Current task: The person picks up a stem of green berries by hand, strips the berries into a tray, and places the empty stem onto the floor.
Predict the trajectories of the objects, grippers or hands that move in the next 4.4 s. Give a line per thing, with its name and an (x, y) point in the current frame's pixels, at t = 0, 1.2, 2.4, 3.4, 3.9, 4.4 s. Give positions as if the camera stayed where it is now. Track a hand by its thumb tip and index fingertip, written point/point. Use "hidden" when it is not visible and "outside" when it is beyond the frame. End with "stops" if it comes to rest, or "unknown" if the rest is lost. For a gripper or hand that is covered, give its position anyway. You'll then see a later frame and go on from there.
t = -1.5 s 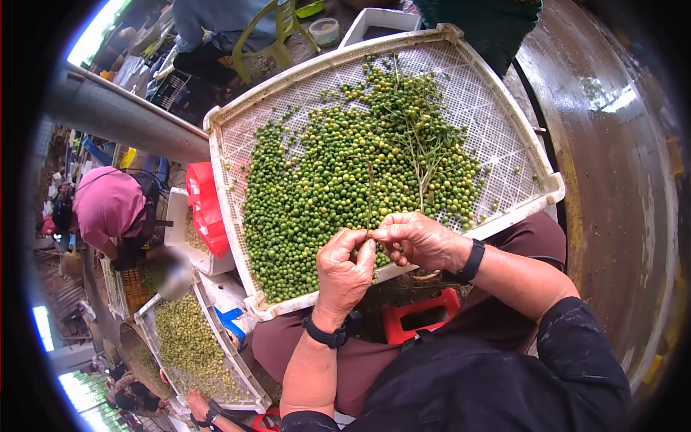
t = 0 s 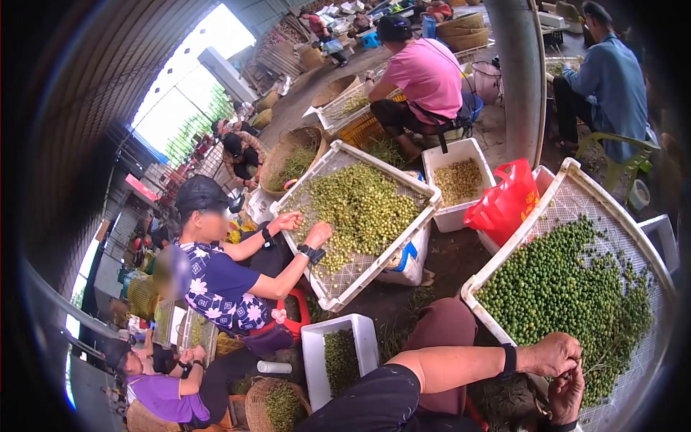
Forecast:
thin branched berry stem: hidden (580, 328) (582, 322) (575, 305) (573, 318) (573, 319)
left hand: (572, 366)/(568, 363) (581, 339)/(580, 344) (583, 334)/(582, 340) (578, 311)/(581, 315) (577, 332)/(582, 331) (578, 328)/(581, 328)
right hand: (578, 365)/(575, 362) (586, 363)/(582, 364) (578, 363)/(571, 365) (572, 367)/(569, 362) (580, 358)/(572, 360) (566, 368)/(563, 373)

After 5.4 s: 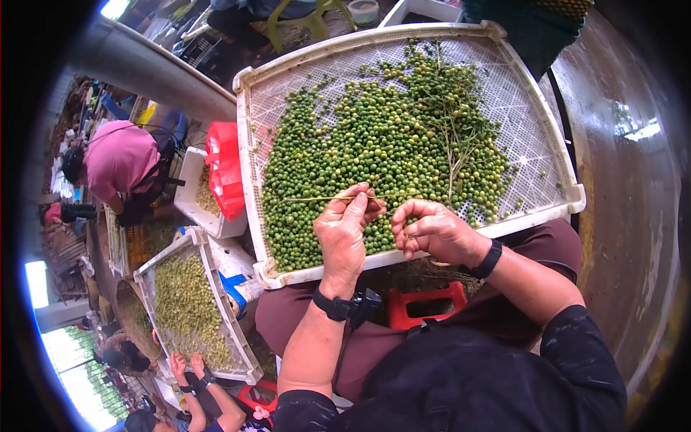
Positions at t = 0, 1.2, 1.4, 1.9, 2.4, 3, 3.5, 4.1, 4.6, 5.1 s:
thin branched berry stem: (341, 198) (309, 188) (342, 191) (415, 202) (402, 196) (392, 192) (408, 188) (393, 194) (430, 203) (410, 201)
left hand: (360, 195)/(364, 185) (325, 191)/(337, 184) (365, 208)/(373, 201) (398, 222)/(405, 209) (391, 222)/(394, 215) (395, 222)/(394, 218) (392, 222)/(392, 219) (400, 219)/(403, 210) (412, 230)/(412, 223) (404, 220)/(403, 216)
right hand: (406, 225)/(400, 221) (428, 180)/(391, 200) (427, 177)/(387, 208) (430, 178)/(384, 214) (423, 181)/(381, 214) (406, 211)/(403, 221) (404, 216)/(406, 225) (434, 167)/(396, 196) (442, 167)/(395, 195) (420, 187)/(400, 204)

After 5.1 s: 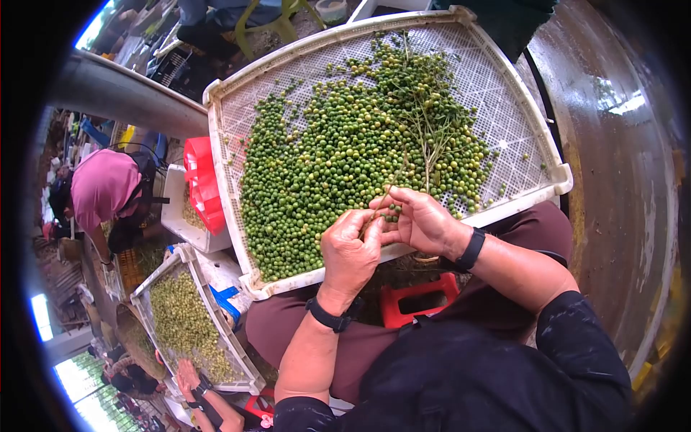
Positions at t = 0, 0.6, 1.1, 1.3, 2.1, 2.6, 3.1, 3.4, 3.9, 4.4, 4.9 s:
thin branched berry stem: (383, 200) (370, 214) (386, 215) (386, 218) (393, 244) (398, 261) (402, 245) hidden hidden hidden hidden
left hand: (378, 221)/(377, 216) (367, 221)/(366, 220) (371, 230)/(369, 229) (373, 234)/(371, 233) (398, 273)/(403, 269) (389, 267)/(384, 262) (397, 262)/(389, 262) (375, 246)/(374, 240) (266, 189)/(267, 190) (283, 186)/(291, 187) (289, 183)/(296, 184)
right hand: (393, 184)/(374, 204) (377, 210)/(378, 224) (380, 219)/(382, 234) (379, 228)/(379, 241) (334, 157)/(335, 153) (322, 164)/(328, 161) (360, 170)/(369, 172) (364, 192)/(366, 190) (412, 281)/(415, 278) (438, 180)/(432, 176) (401, 150)/(403, 149)

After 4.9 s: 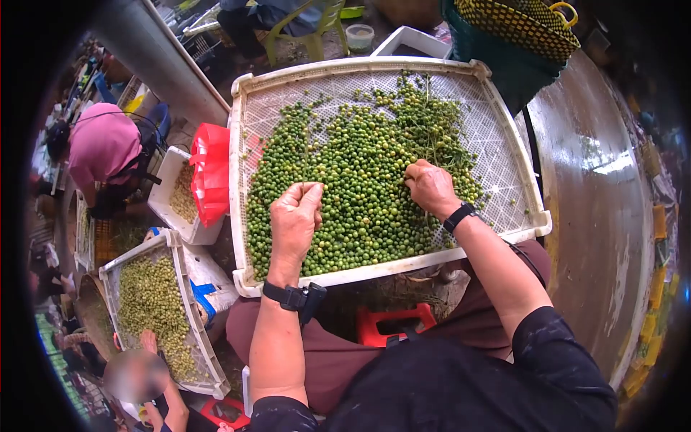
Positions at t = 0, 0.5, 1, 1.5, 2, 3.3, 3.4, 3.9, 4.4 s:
long pale berry stem: hidden (351, 184) (351, 198) (374, 220) (382, 224) hidden hidden hidden hidden
left hand: (319, 185)/(323, 188) (351, 195)/(370, 203) (347, 194)/(378, 191) (369, 207)/(398, 208) (379, 214)/(403, 210) (398, 317)/(392, 290) (401, 319)/(397, 292) (404, 290)/(401, 280) (385, 271)/(381, 256)
right hand: (411, 180)/(413, 179) (427, 199)/(424, 206) (398, 269)/(388, 258) (396, 241)/(388, 235) (393, 242)/(389, 243) (397, 183)/(399, 183) (402, 178)/(403, 184) (421, 247)/(430, 257) (402, 182)/(410, 188)

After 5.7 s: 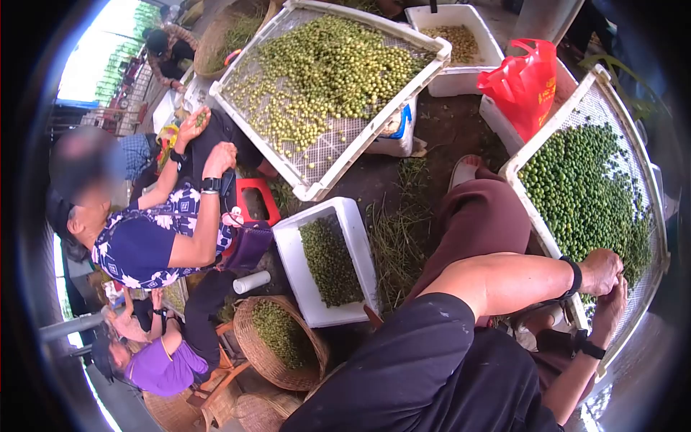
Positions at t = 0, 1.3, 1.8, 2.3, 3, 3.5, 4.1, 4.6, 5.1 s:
short forked green berry sprig: hidden hidden hidden (623, 287) (640, 294) (638, 286) (625, 272) (628, 225) (625, 270)
left hand: (610, 284)/(606, 282) (600, 274)/(596, 272) (586, 240)/(587, 236) (601, 265)/(603, 256) (622, 282)/(622, 279) (616, 270)/(623, 260) (622, 268)/(622, 267) (633, 209)/(634, 214) (626, 265)/(627, 263)
right hand: (610, 282)/(613, 273) (578, 306)/(573, 315) (559, 317)/(561, 312) (625, 286)/(628, 285) (648, 298)/(642, 298) (642, 289)/(640, 288) (636, 283)/(635, 271) (608, 284)/(608, 286) (626, 287)/(620, 280)

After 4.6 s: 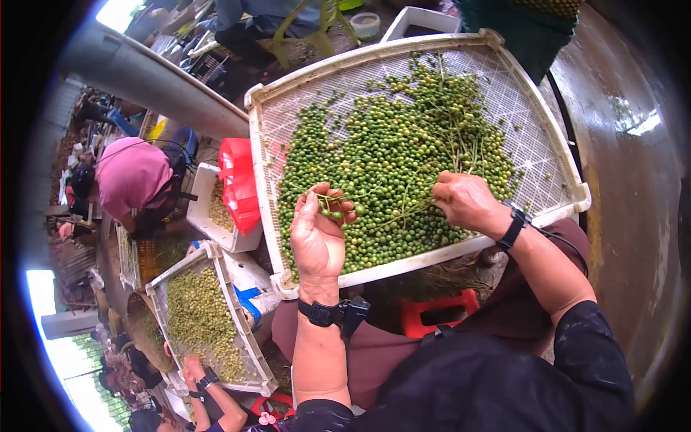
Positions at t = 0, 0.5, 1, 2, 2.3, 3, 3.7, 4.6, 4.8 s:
short forked green berry sprig: (330, 205) (397, 207) (397, 208) (391, 209) (392, 213) (391, 212) (405, 214) (402, 220) (386, 218)
left hand: (309, 197)/(323, 187) (389, 206)/(392, 198) (400, 210)/(397, 202) (395, 209)/(393, 201) (399, 211)/(398, 204) (378, 202)/(377, 195) (409, 217)/(406, 207) (412, 217)/(414, 214) (384, 202)/(395, 198)
right hand: (439, 202)/(443, 200) (420, 211)/(416, 209) (430, 194)/(421, 207) (427, 212)/(421, 214) (412, 227)/(418, 233) (418, 208)/(419, 223) (423, 196)/(422, 223) (424, 208)/(421, 215) (430, 207)/(422, 211)

